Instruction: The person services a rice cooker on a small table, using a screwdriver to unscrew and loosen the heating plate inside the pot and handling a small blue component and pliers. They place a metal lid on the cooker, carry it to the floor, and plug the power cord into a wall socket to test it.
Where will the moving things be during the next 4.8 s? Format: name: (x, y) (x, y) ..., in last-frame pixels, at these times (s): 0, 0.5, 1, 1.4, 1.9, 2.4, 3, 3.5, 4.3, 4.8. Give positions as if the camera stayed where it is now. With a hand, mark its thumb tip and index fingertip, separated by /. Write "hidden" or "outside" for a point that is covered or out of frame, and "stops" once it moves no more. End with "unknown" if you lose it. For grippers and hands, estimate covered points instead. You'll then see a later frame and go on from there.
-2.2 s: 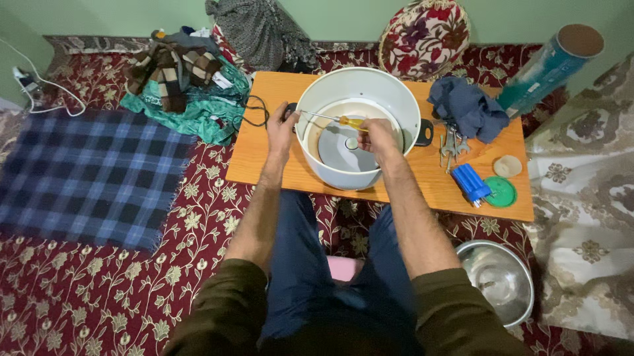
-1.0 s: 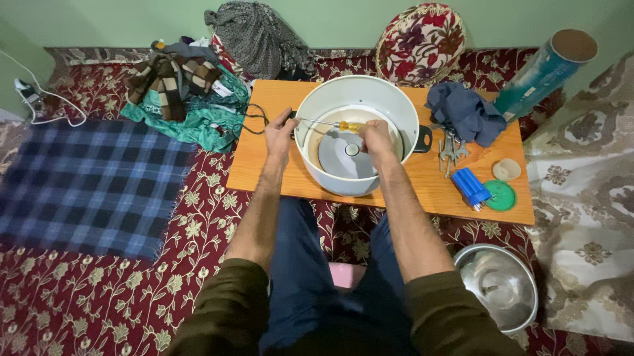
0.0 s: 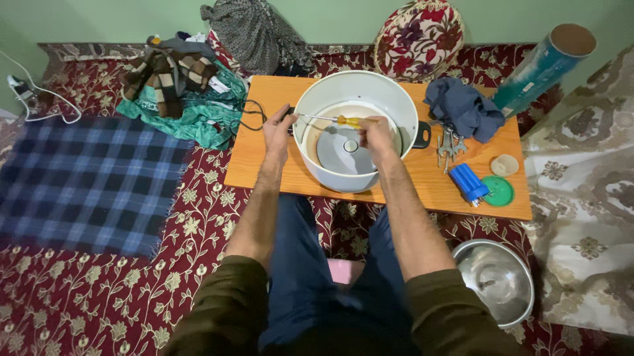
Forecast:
yellow screwdriver handle: (351, 121) (350, 120) (349, 124) (350, 127) (349, 127) (350, 128) (350, 127) (348, 126) (340, 126) (342, 130)
right hand: (358, 114)/(357, 122) (358, 119)/(362, 118) (357, 118)/(359, 121) (363, 119)/(360, 132) (364, 116)/(360, 139) (364, 118)/(362, 140) (364, 117)/(358, 139) (357, 119)/(360, 137) (332, 133)/(348, 130) (335, 134)/(348, 137)

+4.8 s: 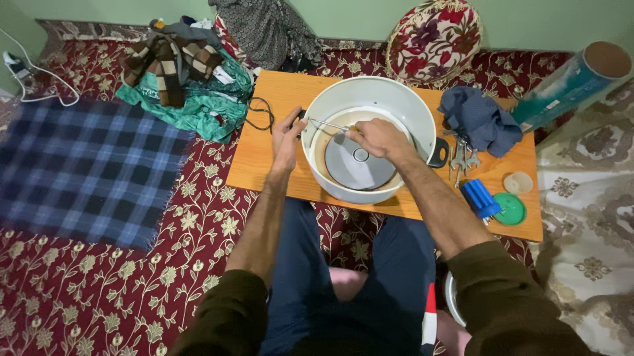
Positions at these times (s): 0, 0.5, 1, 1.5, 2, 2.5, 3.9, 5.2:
yellow screwdriver handle: (354, 130) (359, 135) (357, 149) (356, 148) (357, 153) (361, 139) (363, 132) (359, 141)
metal screwdriver shaft: (327, 124) (331, 122) (325, 139) (324, 137) stops
left hand: (303, 122)/(300, 108) (306, 118)/(301, 106) (303, 118)/(307, 115) (303, 118)/(304, 115) (304, 117)/(308, 114) (303, 116)/(307, 115) (303, 117)/(311, 118) (301, 118)/(309, 112)
right hand: (347, 134)/(360, 137) (361, 141)/(363, 138) (356, 157)/(354, 146) (354, 157)/(359, 143) (358, 151)/(358, 156) (372, 138)/(378, 136) (375, 128)/(379, 136) (362, 134)/(367, 149)

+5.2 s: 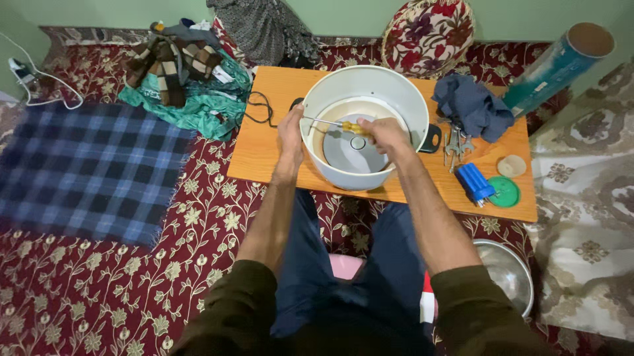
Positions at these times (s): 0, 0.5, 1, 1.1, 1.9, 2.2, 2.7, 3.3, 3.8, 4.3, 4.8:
right hand: (359, 121)/(364, 135) (370, 126)/(368, 125) (371, 119)/(372, 118) (373, 115)/(373, 132) (374, 114)/(373, 138) (369, 118)/(374, 118) (358, 131)/(367, 121) (354, 132)/(363, 126) (349, 131)/(359, 126) stops

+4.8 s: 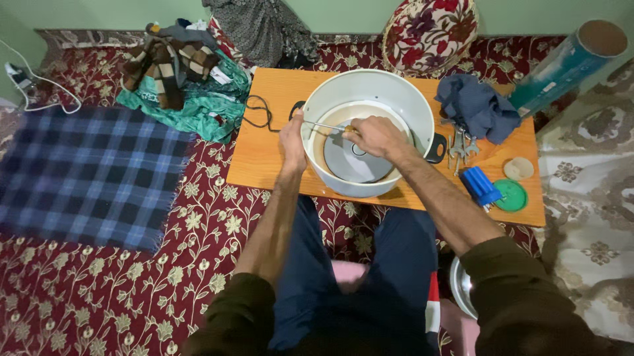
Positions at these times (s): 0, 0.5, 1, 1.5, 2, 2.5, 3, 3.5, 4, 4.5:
yellow screwdriver handle: (351, 130) (351, 131) (351, 130) (380, 133) (381, 143) (380, 139) (389, 157) (384, 166) (398, 155) (428, 179)
metal screwdriver shaft: (324, 125) (323, 126) (324, 124) (364, 107) (358, 107) (403, 103) (423, 113) (419, 102) (419, 164) (546, 140)
left hand: (299, 112)/(312, 114) (298, 113)/(311, 114) (300, 107)/(310, 106) (311, 128)/(296, 114) (376, 136)/(379, 129) (379, 143)/(386, 129) (392, 149)/(399, 155) (397, 146)/(403, 147) (410, 150)/(414, 142) (433, 182)/(435, 176)
right hand: (344, 135)/(356, 132) (344, 136)/(354, 136) (346, 136)/(357, 133) (372, 138)/(383, 133) (372, 146)/(382, 129) (385, 131)/(383, 122) (399, 142)/(393, 139) (408, 137)/(400, 127) (418, 143)/(413, 129) (521, 140)/(509, 139)

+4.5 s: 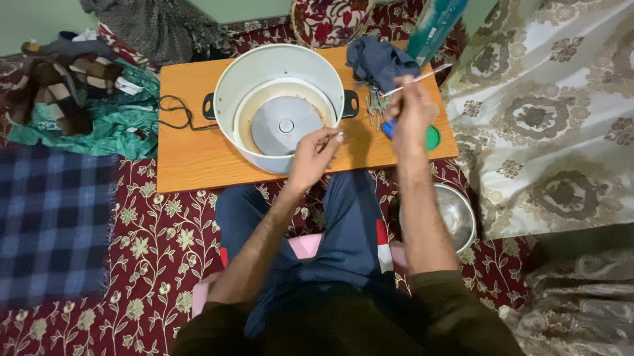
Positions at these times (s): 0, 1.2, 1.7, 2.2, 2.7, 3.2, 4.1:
yellow screwdriver handle: (335, 138) (350, 152) (353, 154) (351, 156) (351, 153) (371, 129) (368, 129)
metal screwdriver shaft: (417, 80) (373, 97) (397, 109) (377, 108) (370, 109) hidden hidden
blue screwdriver bit holder: (389, 129) (365, 123) (369, 124) stops
left hand: (339, 140)/(341, 135) (355, 157)/(356, 153) (359, 158)/(358, 148) (357, 160)/(357, 150) (357, 158)/(356, 148) (373, 140)/(370, 127) (373, 139)/(365, 114)
right hand: (399, 85)/(391, 86) (359, 136)/(369, 111) (398, 112)/(398, 110) (376, 108)/(377, 108) (368, 113)/(370, 111) (369, 137)/(368, 125) (377, 115)/(381, 107)

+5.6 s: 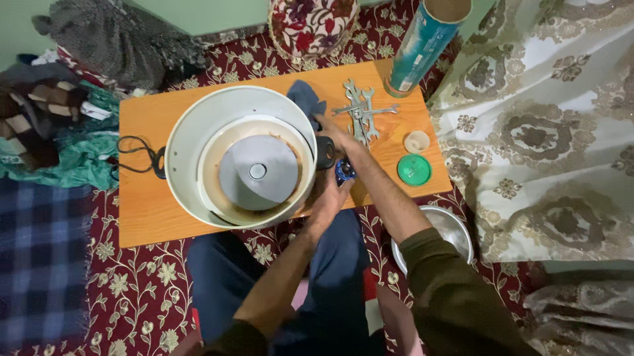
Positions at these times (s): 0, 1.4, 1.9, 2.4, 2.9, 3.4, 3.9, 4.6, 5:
thin metal screwdriver bit: hidden (371, 142) (352, 160) (351, 160) hidden hidden hidden hidden hidden
thin metal screwdriver bit: hidden (350, 137) (350, 137) (350, 137) (350, 137) (361, 141) (371, 144) (360, 151) (356, 154)
right hand: (304, 128)/(308, 109) (375, 140)/(377, 130) (355, 164)/(354, 157) (352, 162)/(351, 156) (363, 150)/(361, 141) (347, 126)/(352, 127) (371, 140)/(375, 138) (362, 152)/(361, 144) (359, 154)/(358, 148)

